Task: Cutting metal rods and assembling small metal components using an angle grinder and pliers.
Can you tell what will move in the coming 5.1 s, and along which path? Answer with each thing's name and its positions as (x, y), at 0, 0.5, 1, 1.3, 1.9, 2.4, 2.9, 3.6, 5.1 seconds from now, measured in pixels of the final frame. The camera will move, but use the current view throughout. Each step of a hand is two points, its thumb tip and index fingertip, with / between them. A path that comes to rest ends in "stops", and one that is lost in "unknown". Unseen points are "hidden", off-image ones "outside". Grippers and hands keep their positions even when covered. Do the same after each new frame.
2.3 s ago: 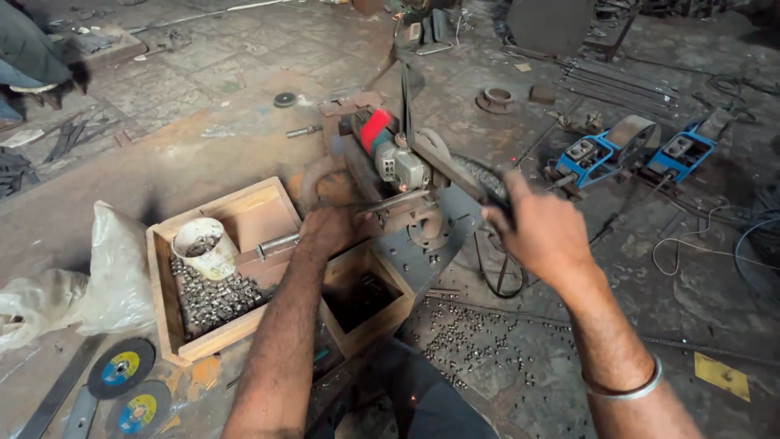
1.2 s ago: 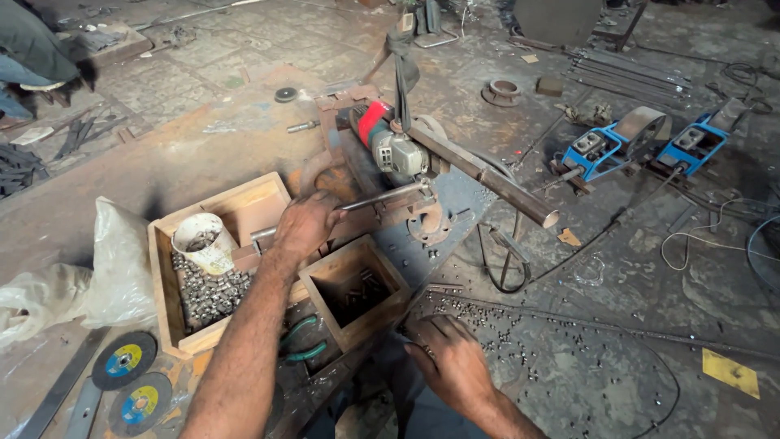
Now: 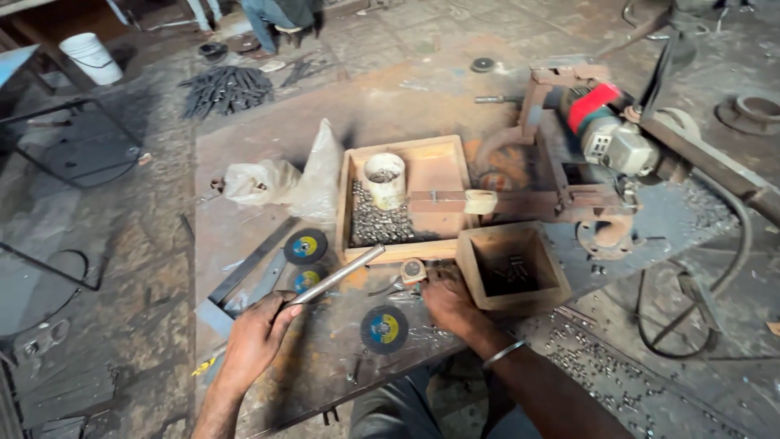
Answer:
shiny metal rod: (305, 296) (294, 263) (308, 254) (306, 262) (306, 266) (288, 282) (289, 287) stops
green-handled pliers: (408, 284) (426, 282) (425, 282) (416, 274) (420, 272) (440, 271) (453, 269) (451, 273) (462, 279)
left hand: (298, 310)/(292, 298) (297, 267)/(293, 264) (295, 262)/(291, 265) (306, 270)/(306, 257) (309, 275)/(308, 260) (281, 290)/(289, 277) (284, 297)/(292, 283) (282, 305)/(292, 287) (284, 303)/(292, 285)
right hand: (433, 306)/(427, 284) (421, 286)/(415, 288) (420, 306)/(410, 292) (419, 306)/(401, 289) (423, 299)/(406, 288) (448, 295)/(433, 272) (463, 280)/(450, 263) (463, 273)/(460, 263) (472, 280)/(467, 268)

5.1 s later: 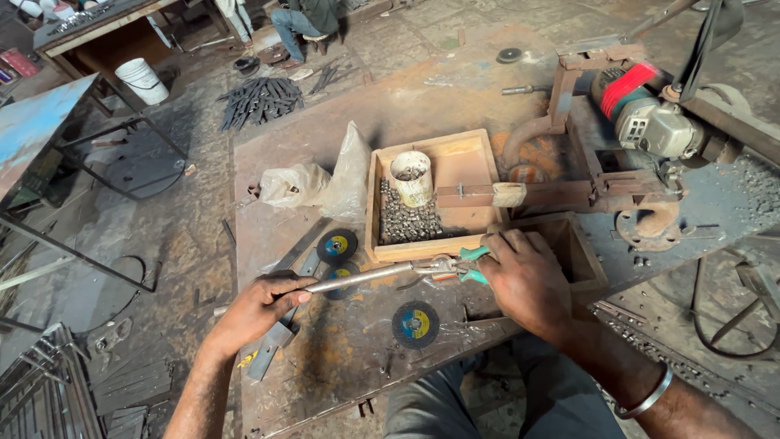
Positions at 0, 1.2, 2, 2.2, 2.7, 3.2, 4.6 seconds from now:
shiny metal rod: (317, 288) (330, 253) (333, 278) (329, 278) (338, 269) (341, 267) (329, 287)
green-handled pliers: (459, 266) (459, 299) (462, 297) (456, 296) (459, 301) (456, 301) (447, 289)
left hand: (309, 299)/(317, 282) (343, 258)/(341, 261) (325, 291)/(336, 273) (323, 287)/(334, 269) (340, 275)/(336, 274) (345, 269)/(343, 274) (331, 300)/(337, 275)
right hand: (491, 275)/(486, 262) (469, 339)/(450, 319) (468, 342)/(444, 310) (463, 345)/(439, 310) (463, 346)/(442, 315) (457, 343)/(437, 316) (454, 329)/(437, 302)

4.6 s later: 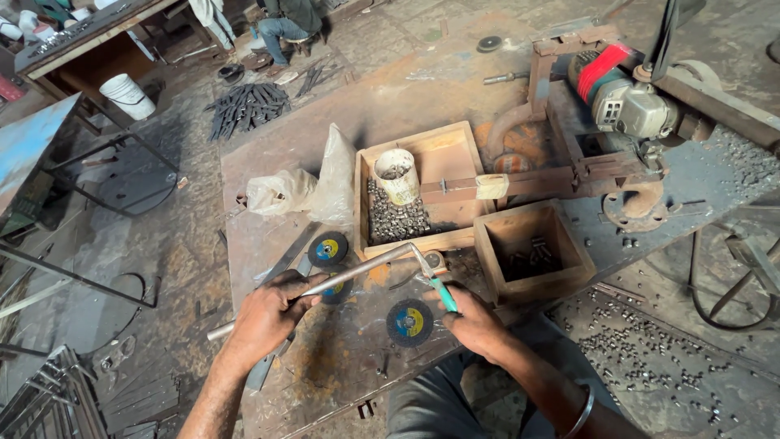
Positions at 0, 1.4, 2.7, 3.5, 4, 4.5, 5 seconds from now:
shiny metal rod: (317, 289) (302, 341) (570, 281) (417, 299) (438, 283) (444, 271) (434, 291)
green-handled pliers: (435, 282) (427, 263) (445, 291) stops
left hand: (319, 302)/(324, 277) (304, 348)/(306, 332) (577, 277)/(585, 254) (415, 317)/(415, 300) (436, 296)/(437, 281) (443, 283)/(443, 269) (433, 303)/(434, 288)
right hand: (446, 322)/(428, 296) (430, 291)/(422, 277) (529, 424)/(529, 387) (498, 262)/(489, 257) (506, 259)/(504, 259) (497, 254)/(495, 257) (505, 240)/(500, 234)

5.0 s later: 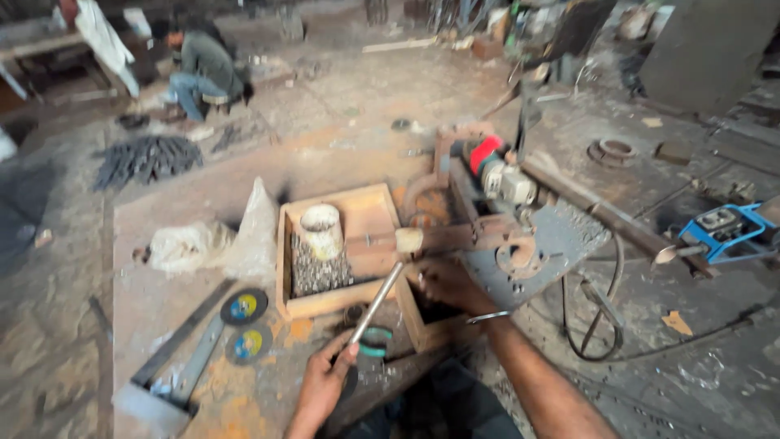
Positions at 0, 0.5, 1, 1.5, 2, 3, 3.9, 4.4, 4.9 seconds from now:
shiny metal rod: (357, 337) (375, 352) (375, 357) (371, 359) (393, 297) (449, 221) stops
small metal insert: hidden (435, 279) (439, 284) (442, 301) hidden hidden hidden hidden hidden
left hand: (356, 349)/(357, 334) (371, 368)/(369, 350) (372, 370)/(371, 353) (369, 371)/(368, 353) (391, 304)/(383, 300) (450, 226)/(443, 221) (464, 225)/(444, 231) stops
right hand: (420, 284)/(416, 279) (444, 279)/(442, 270) (443, 288)/(438, 282) (440, 300)/(444, 306) (509, 263)/(523, 252) (602, 215)/(608, 205) (583, 267)/(614, 254) (577, 273)/(601, 253) (576, 274)/(600, 258)

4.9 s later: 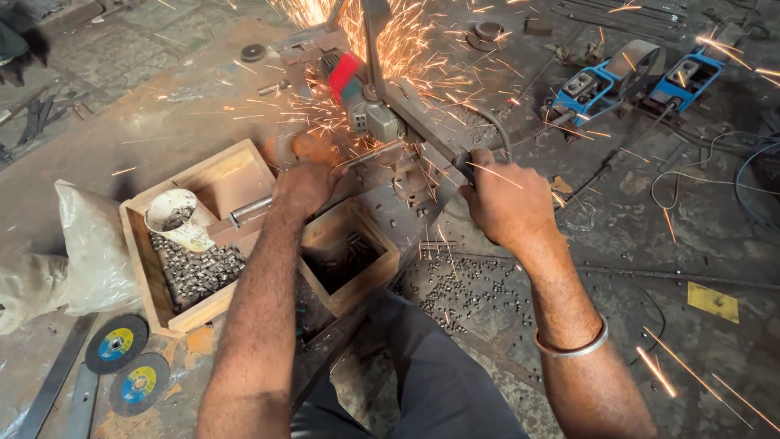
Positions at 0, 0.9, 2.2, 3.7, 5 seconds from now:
shiny metal rod: (331, 172) (322, 174) (321, 175) (329, 173) (154, 408)
red-banded angle grinder with lever handle: (378, 118) (376, 118) (379, 120) (380, 106) (367, 103)
left hand: (346, 168)/(327, 178) (346, 168)/(332, 169) (346, 167)/(336, 167) (347, 170)/(331, 169) (155, 417)/(144, 428)
right hand: (463, 190)/(481, 167) (473, 188)/(481, 168) (466, 196)/(483, 172) (482, 147)/(504, 132) (285, 325)/(280, 311)

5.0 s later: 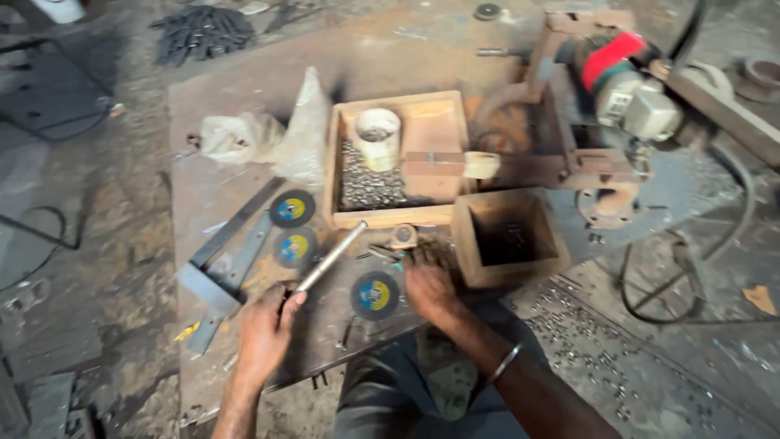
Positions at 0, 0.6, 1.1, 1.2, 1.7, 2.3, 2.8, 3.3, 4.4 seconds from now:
shiny metal rod: (302, 288) (298, 280) (294, 256) (291, 257) (289, 257) (290, 257) (272, 266) (287, 275) (570, 260)
green-handled pliers: (395, 256) (399, 244) (402, 237) (403, 237) (404, 238) (403, 242) (413, 231) (404, 233) (396, 260)
left hand: (302, 296)/(290, 298) (303, 282)/(292, 277) (305, 258)/(293, 252) (304, 258)/(293, 252) (303, 257)/(290, 252) (304, 260)/(294, 251) (293, 261)/(284, 255) (298, 279)/(286, 277) (605, 255)/(608, 244)
right hand: (410, 278)/(410, 264) (398, 263)/(391, 256) (409, 267)/(394, 249) (413, 264)/(397, 249) (409, 269)/(391, 253) (410, 275)/(393, 254) (410, 255)/(398, 250) (397, 258)/(391, 246) (492, 312)/(497, 304)

